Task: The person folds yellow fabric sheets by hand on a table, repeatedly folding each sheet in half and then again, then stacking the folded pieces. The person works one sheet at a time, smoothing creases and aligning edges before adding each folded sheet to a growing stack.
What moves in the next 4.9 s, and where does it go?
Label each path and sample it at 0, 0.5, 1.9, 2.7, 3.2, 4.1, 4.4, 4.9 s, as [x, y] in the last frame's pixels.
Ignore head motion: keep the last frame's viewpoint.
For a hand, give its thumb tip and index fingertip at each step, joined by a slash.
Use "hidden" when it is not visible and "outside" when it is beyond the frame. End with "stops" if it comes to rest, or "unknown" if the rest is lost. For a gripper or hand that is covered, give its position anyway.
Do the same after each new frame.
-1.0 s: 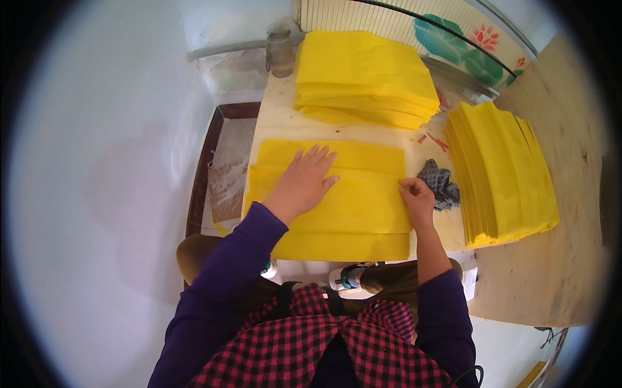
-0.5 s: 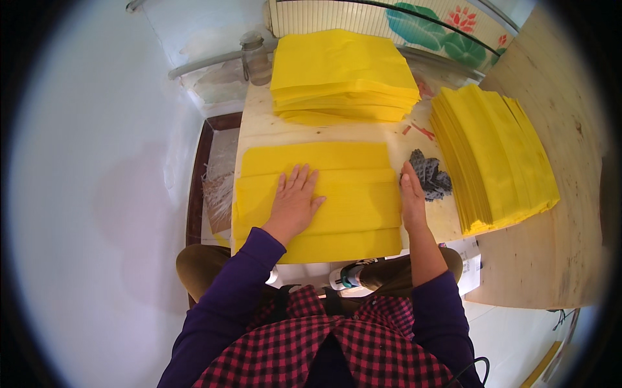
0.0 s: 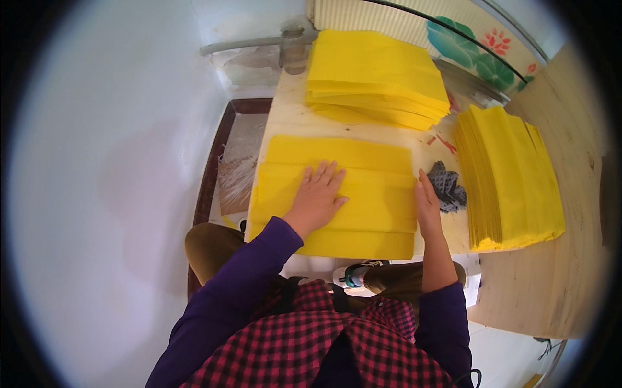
bundle of folded yellow fabric sheets: [335, 197] [335, 197] [335, 197] [335, 197] [332, 197] [330, 152] [366, 83] [384, 130]
right hand: [418, 183]/[421, 172] [390, 186]/[396, 164] [377, 188]/[399, 166] unknown

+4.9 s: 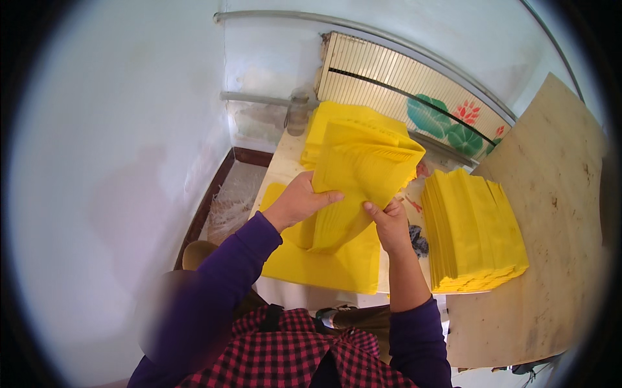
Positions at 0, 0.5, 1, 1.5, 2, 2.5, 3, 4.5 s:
bundle of folded yellow fabric sheets: [358, 186] [358, 185] [357, 182] [334, 226] [330, 244] [327, 244] [328, 244] [323, 247]
left hand: [343, 196]/[346, 182] [339, 202]/[342, 191] [337, 206]/[340, 197] [327, 212]/[331, 207] [314, 236]/[315, 226] [305, 234]/[297, 215] [352, 237]/[354, 219] [355, 256]/[358, 234]
right hand: [364, 204]/[363, 192] [359, 211]/[357, 202] [353, 214]/[351, 205] [347, 219]/[343, 217] [353, 247]/[353, 244] [346, 253]/[351, 244] [345, 254]/[351, 246] [349, 294]/[356, 283]

